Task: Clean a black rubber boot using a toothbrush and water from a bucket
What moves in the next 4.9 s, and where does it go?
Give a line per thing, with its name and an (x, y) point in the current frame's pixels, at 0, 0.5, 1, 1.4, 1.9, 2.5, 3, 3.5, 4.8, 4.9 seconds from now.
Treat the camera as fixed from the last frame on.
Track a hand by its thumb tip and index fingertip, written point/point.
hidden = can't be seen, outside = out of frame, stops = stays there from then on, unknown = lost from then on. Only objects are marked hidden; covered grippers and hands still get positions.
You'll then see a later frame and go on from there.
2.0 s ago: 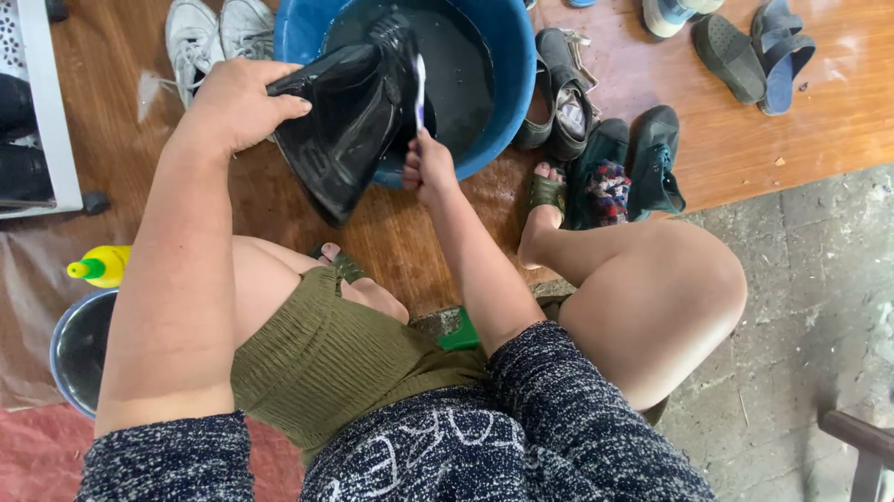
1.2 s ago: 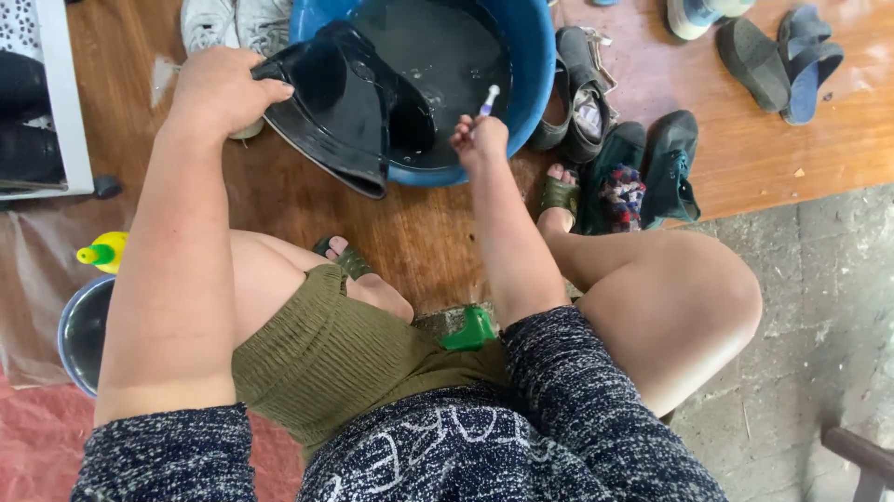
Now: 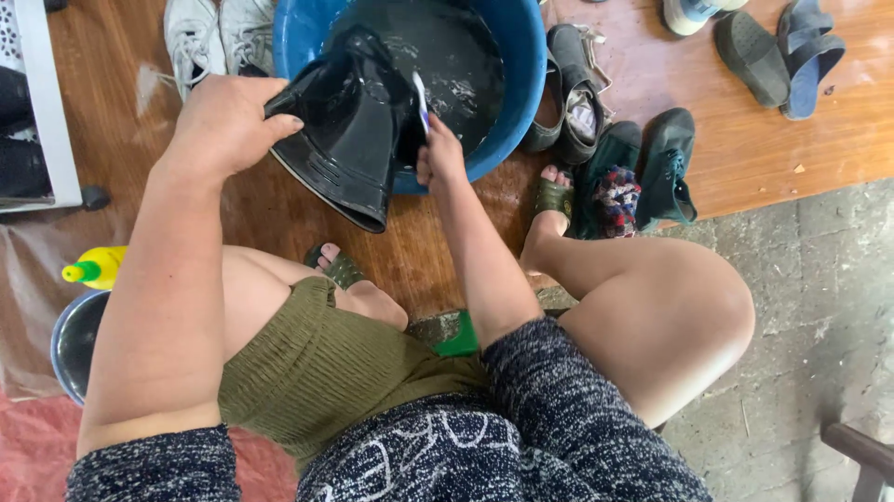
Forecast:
black rubber boot: (349, 125) (341, 125) (343, 126) (333, 125) (338, 124) (357, 125) (368, 124) (370, 128) (318, 109) (319, 110)
white and purple toothbrush: (422, 106) (431, 134) (472, 117) (407, 96) (393, 80) (429, 53) (453, 100) (453, 92) (402, 86) (392, 53)
left hand: (299, 122)/(287, 108) (292, 112)/(260, 113) (288, 110)/(268, 106) (280, 111)/(260, 111) (294, 109)/(279, 105) (316, 118)/(320, 71) (319, 123)/(325, 77) (319, 126)/(327, 79) (267, 97)/(261, 63) (269, 99)/(270, 76)
right hand: (429, 132)/(428, 107) (435, 153)/(438, 135) (465, 136)/(461, 131) (421, 126)/(415, 110) (406, 116)/(404, 91) (441, 96)/(439, 69) (456, 133)/(461, 116) (448, 121)/(454, 105) (405, 128)/(403, 97) (401, 100)/(401, 73)

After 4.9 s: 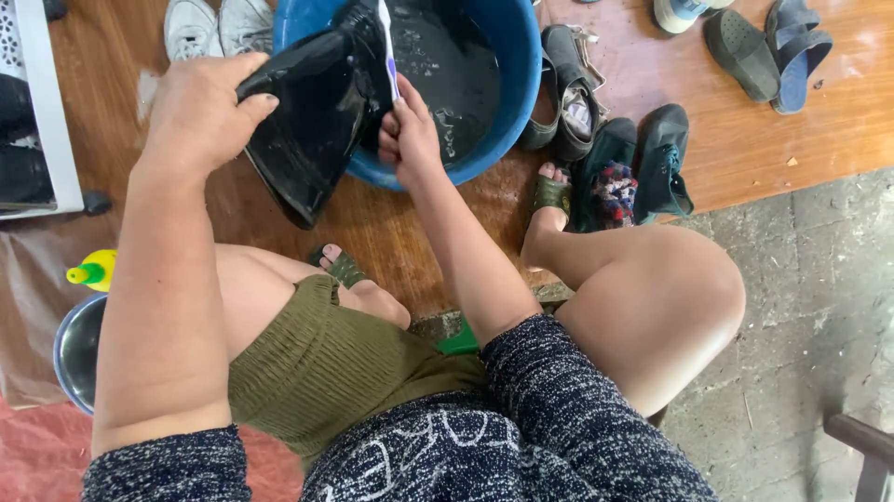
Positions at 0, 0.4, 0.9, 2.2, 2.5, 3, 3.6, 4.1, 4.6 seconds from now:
black rubber boot: (319, 109) (331, 111) (305, 106) (330, 118) (328, 119) (324, 114) (320, 123) (313, 127) (322, 128)
white and purple toothbrush: (390, 53) (412, 103) (391, 132) (465, 79) (446, 77) (457, 86) (427, 81) (448, 95) (441, 94)
left hand: (270, 99)/(270, 76) (280, 102)/(281, 70) (258, 90)/(241, 77) (268, 113)/(280, 68) (266, 109)/(276, 63) (259, 111)/(269, 67) (255, 118)/(245, 103) (330, 108)/(314, 89) (343, 114)/(331, 100)
right hand: (399, 99)/(398, 73) (409, 133)/(411, 134) (388, 156)/(393, 162) (487, 108)/(473, 128) (469, 116)/(459, 132) (481, 121)/(471, 139) (459, 111)/(447, 137) (479, 123)/(469, 146) (476, 121)/(469, 144)

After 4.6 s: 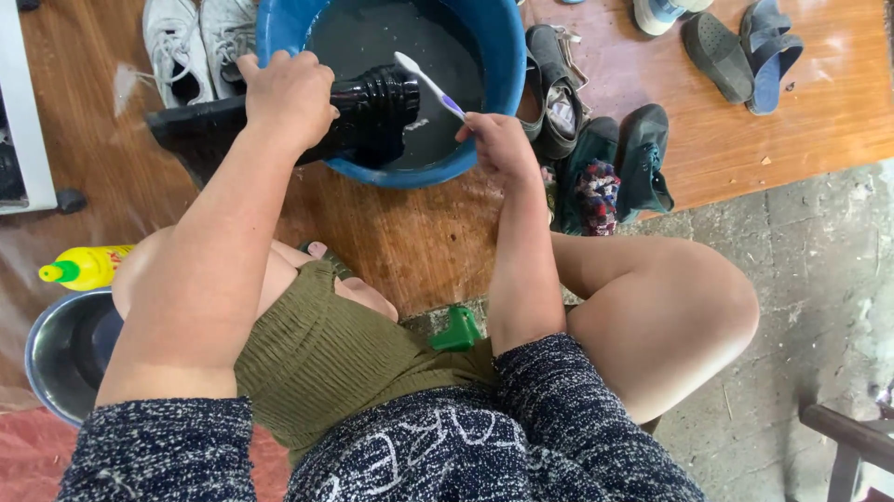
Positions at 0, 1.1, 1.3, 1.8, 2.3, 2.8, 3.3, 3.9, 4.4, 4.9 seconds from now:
black rubber boot: (314, 123) (307, 126) (310, 127) (312, 127) (318, 128) (315, 108) (317, 101) (322, 99) (340, 84) (315, 83)
white and purple toothbrush: (434, 89) (445, 71) (431, 69) (425, 94) (406, 111) (425, 112) (445, 107) (451, 100) (435, 122) (401, 135)
left hand: (336, 108)/(323, 95) (334, 130)/(322, 110) (336, 118)/(318, 106) (339, 117)/(324, 101) (335, 114)/(324, 105) (320, 103)/(340, 100) (330, 98)/(344, 95) (328, 97)/(345, 95) (339, 74)/(352, 79) (307, 64)/(219, 49)
right hand: (468, 117)/(462, 139) (454, 117)/(447, 99) (468, 114)/(454, 106) (457, 119)/(454, 125) (439, 132)/(439, 145) (457, 135)/(456, 146) (471, 139)/(468, 147) (477, 129)/(472, 139) (460, 147)/(462, 161) (425, 162)/(423, 172)

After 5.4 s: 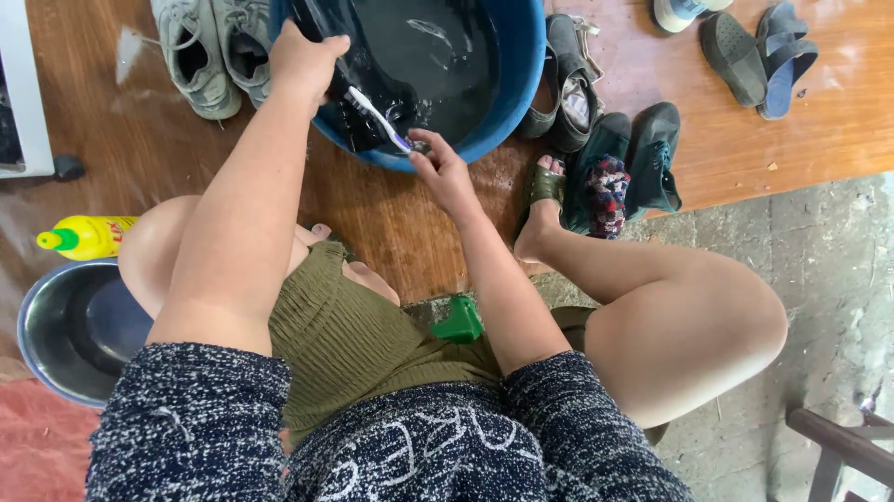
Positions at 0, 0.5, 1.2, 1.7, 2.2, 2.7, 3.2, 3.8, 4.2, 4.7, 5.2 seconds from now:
white and purple toothbrush: (383, 121) (411, 115) (392, 75) (365, 84) (479, 80) (380, 79) (365, 84) (377, 89) (368, 79) (360, 96) (389, 100)
left hand: (341, 38)/(320, 35) (328, 35)/(289, 22) (340, 41)/(316, 35) (334, 42)/(306, 36) (336, 39)/(290, 26) (339, 43)/(301, 36) (337, 42)/(296, 28) (335, 41)/(295, 32) (339, 39)/(294, 23) (319, 37)/(287, 32) (320, 37)/(292, 35)
right hand: (413, 153)/(409, 135) (432, 149)/(421, 133) (413, 123)/(405, 95) (390, 129)/(379, 100) (475, 108)/(466, 88) (402, 122)/(389, 103) (380, 129)/(375, 111) (392, 141)/(384, 110) (390, 132)/(383, 99) (385, 157)/(378, 121) (407, 150)/(400, 119)

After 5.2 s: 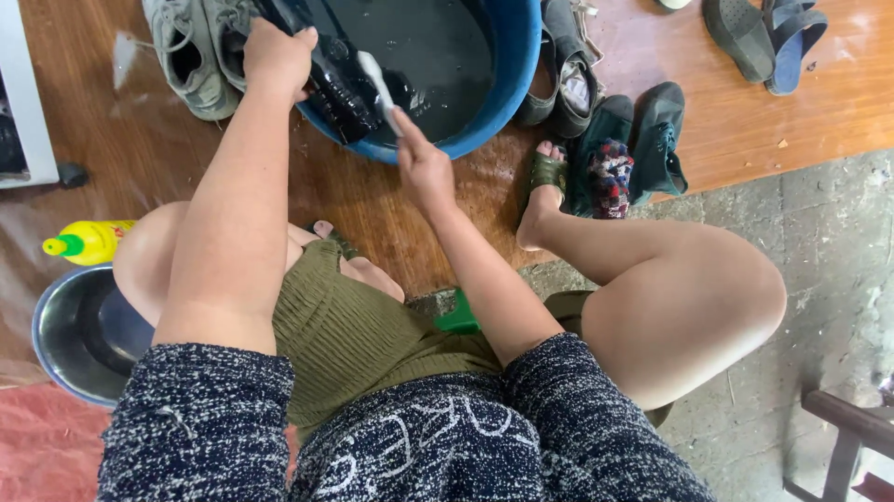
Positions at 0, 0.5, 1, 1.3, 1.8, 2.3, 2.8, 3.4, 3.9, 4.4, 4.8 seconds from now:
white and purple toothbrush: (381, 91) (448, 62) (381, 61) (373, 80) (389, 85) (446, 84) (366, 84) (399, 113) (399, 108) (485, 76) (374, 73)
left hand: (309, 30)/(282, 30) (311, 31)/(285, 40) (307, 34)/(279, 38) (303, 33)/(263, 30) (317, 35)/(274, 28) (317, 32)/(276, 25) (330, 39)/(297, 40) (316, 31)/(297, 37) (309, 33)/(288, 37) (307, 32)/(279, 42) (311, 31)/(286, 43)
right hand: (403, 142)/(394, 110) (450, 97)/(445, 66) (405, 113)/(392, 79) (402, 118)/(385, 101) (409, 117)/(398, 98) (452, 100)/(447, 93) (391, 126)/(381, 101) (415, 155)/(409, 129) (416, 142)/(409, 125) (474, 109)/(467, 94) (406, 113)/(396, 100)

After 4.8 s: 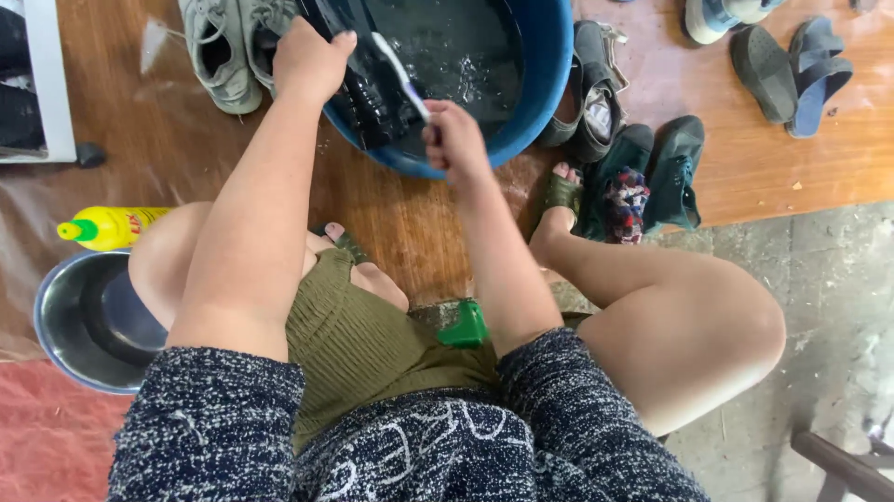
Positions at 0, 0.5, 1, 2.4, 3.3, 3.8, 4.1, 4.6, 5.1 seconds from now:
black rubber boot: (358, 70) (361, 72) (363, 74) (347, 69) (333, 61) (336, 75) (338, 70) (342, 74) (331, 58)
white and purple toothbrush: (404, 79) (420, 88) (399, 100) (460, 87) (480, 109) (386, 87) (427, 129) (446, 113) (468, 75)
left hand: (346, 33)/(320, 42) (354, 33)/(317, 28) (354, 30)/(327, 31) (329, 68)/(309, 55) (326, 79)/(307, 50) (324, 111)/(312, 80) (326, 117)/(308, 84) (324, 129)/(312, 92) (323, 136)/(298, 104)
right hand: (432, 121)/(423, 108) (433, 134)/(434, 101) (416, 153)/(415, 122) (459, 141)/(466, 109) (473, 134)/(458, 123) (392, 155)/(387, 127) (419, 164)/(411, 164) (435, 141)/(437, 135) (455, 94)/(456, 92)

